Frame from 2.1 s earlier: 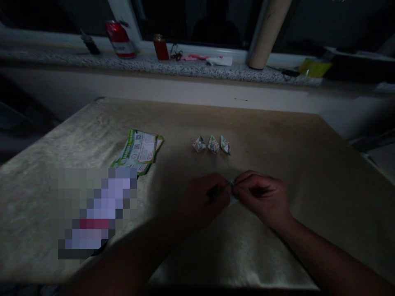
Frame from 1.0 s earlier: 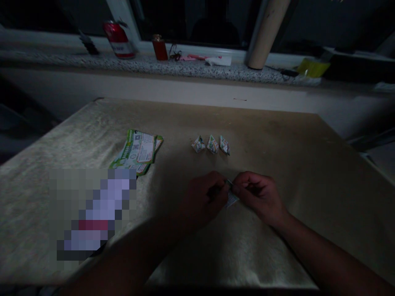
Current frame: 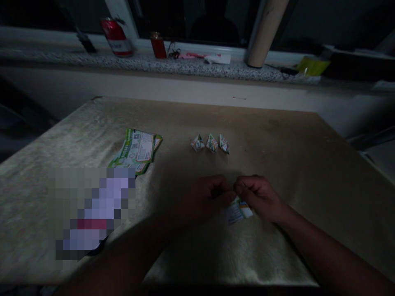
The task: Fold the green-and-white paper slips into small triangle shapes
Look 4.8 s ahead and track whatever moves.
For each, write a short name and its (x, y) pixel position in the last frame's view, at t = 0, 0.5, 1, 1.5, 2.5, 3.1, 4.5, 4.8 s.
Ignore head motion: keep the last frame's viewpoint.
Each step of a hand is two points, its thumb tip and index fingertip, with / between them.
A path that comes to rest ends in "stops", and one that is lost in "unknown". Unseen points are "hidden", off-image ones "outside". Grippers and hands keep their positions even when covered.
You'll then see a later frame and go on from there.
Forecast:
folded green-and-white paper slip: (238, 209) (239, 208) (237, 215) (237, 210) (236, 201) (233, 207) (229, 192) (229, 194)
left hand: (237, 195)/(225, 202) (235, 199)/(226, 204) (234, 232)/(230, 231) (236, 232)/(232, 231) (233, 223)/(236, 212) (234, 240)/(235, 227) (239, 192)/(231, 194) (236, 193)/(231, 195)
right hand: (235, 188)/(248, 202) (234, 187)/(248, 201) (231, 192)/(241, 206) (232, 190)/(241, 204) (233, 183)/(243, 200) (229, 187)/(240, 204) (238, 185)/(240, 199) (243, 180)/(244, 198)

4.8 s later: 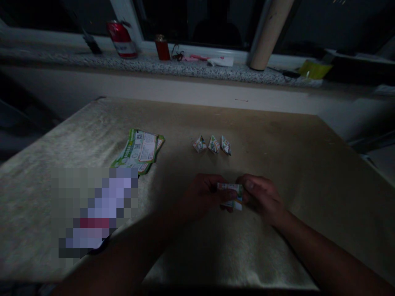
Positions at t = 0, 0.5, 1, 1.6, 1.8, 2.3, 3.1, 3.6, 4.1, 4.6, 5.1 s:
folded green-and-white paper slip: (231, 196) (232, 198) (237, 184) (236, 185) (235, 187) (232, 198) (234, 199) (231, 195) (228, 198) (229, 199) (232, 199)
left hand: (239, 194)/(233, 197) (243, 199)/(235, 201) (234, 187)/(230, 192) (235, 189)/(233, 197) (236, 192)/(233, 197) (237, 193)/(227, 199) (232, 190)/(229, 194) (232, 183)/(227, 189) (235, 186)/(229, 197) (238, 194)/(232, 203) (238, 199)/(231, 206)
right hand: (245, 181)/(246, 200) (240, 189)/(247, 206) (248, 180)/(253, 197) (246, 181)/(253, 197) (246, 183)/(254, 200) (242, 194)/(249, 208) (240, 187)/(254, 204) (239, 188)/(249, 204) (238, 186)/(243, 204) (237, 188)/(245, 204) (240, 187)/(247, 203)

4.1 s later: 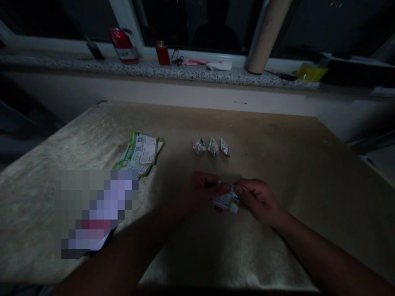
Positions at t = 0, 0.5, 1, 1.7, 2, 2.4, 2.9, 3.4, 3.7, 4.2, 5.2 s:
folded green-and-white paper slip: (227, 199) (228, 200) (230, 201) (233, 197) (236, 191) (231, 195) (232, 196) (236, 192) (234, 191) (224, 182) (231, 210)
left hand: (233, 187)/(227, 199) (236, 196)/(231, 204) (236, 200)/(229, 208) (237, 203)/(232, 211) (227, 196)/(223, 210) (242, 208)/(236, 216) (239, 215)/(226, 218) (228, 189)/(233, 181) (233, 190)/(235, 190) (234, 188)/(230, 190) (233, 208)/(224, 200)
right hand: (236, 188)/(242, 205) (236, 189)/(244, 205) (238, 188)/(246, 204) (240, 186)/(247, 204) (243, 181)/(249, 200) (240, 186)/(246, 204) (241, 184)/(247, 203) (237, 179)/(242, 194) (238, 178)/(245, 200) (235, 193)/(244, 207) (241, 206)/(254, 220)

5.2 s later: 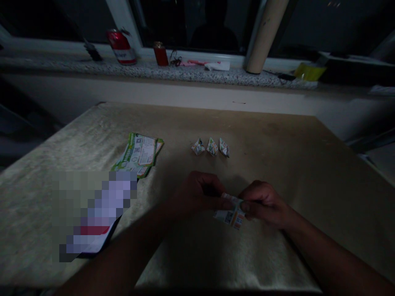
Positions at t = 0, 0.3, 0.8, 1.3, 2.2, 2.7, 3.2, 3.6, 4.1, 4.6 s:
folded green-and-white paper slip: (230, 210) (231, 216) (233, 217) (232, 205) (235, 204) (226, 190) stops
left hand: (232, 209)/(222, 201) (232, 213)/(218, 203) (232, 206)/(222, 203) (228, 197)/(222, 194) (230, 212)/(215, 212) (220, 186)/(215, 186) (229, 199)/(230, 187) (228, 199)/(226, 184) stops
right hand: (240, 207)/(253, 221) (241, 208)/(252, 223) (241, 207)/(251, 222) (241, 204)/(256, 217) (244, 199)/(254, 215) (233, 190)/(241, 200) (232, 190)/(240, 199) (235, 190)/(248, 197) (233, 186)/(249, 194) (230, 184)/(244, 190)

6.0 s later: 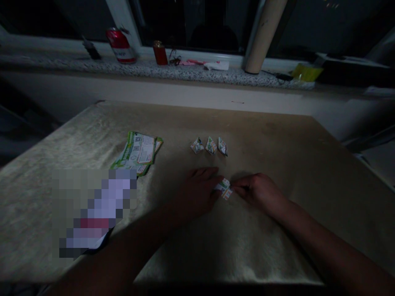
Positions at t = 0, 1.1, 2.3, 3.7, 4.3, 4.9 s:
folded green-and-white paper slip: (224, 188) (221, 185) (225, 187) (225, 188) (219, 183) (219, 181)
left hand: (220, 190)/(225, 180) (214, 184)/(218, 177) (213, 183)/(216, 177) (223, 198)/(224, 185) (214, 188)/(215, 183) (217, 187)/(214, 185)
right hand: (234, 189)/(230, 192) (223, 193)/(228, 195) (221, 178)/(233, 188) (234, 185)/(219, 181) (227, 190)/(222, 185) (227, 187)/(223, 184)

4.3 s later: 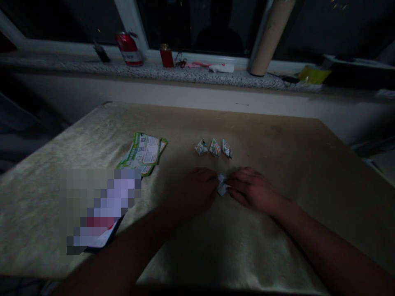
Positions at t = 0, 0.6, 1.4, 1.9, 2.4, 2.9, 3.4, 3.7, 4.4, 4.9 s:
left hand: (217, 190)/(219, 186) (220, 189)/(217, 187) (216, 179)/(213, 183) (217, 178)/(212, 180) (217, 177)/(211, 179) (218, 177)/(210, 179) (217, 177)/(211, 180) (216, 176)/(211, 179) (218, 182)/(222, 178) (218, 182)/(222, 178)
right hand: (230, 192)/(226, 187) (231, 190)/(226, 187) (228, 180)/(230, 184) (229, 182)/(231, 186) (228, 180)/(230, 184) (228, 180)/(230, 185) (228, 180)/(230, 185) (227, 179)/(231, 185) (228, 179)/(230, 184) (224, 179)/(231, 182)

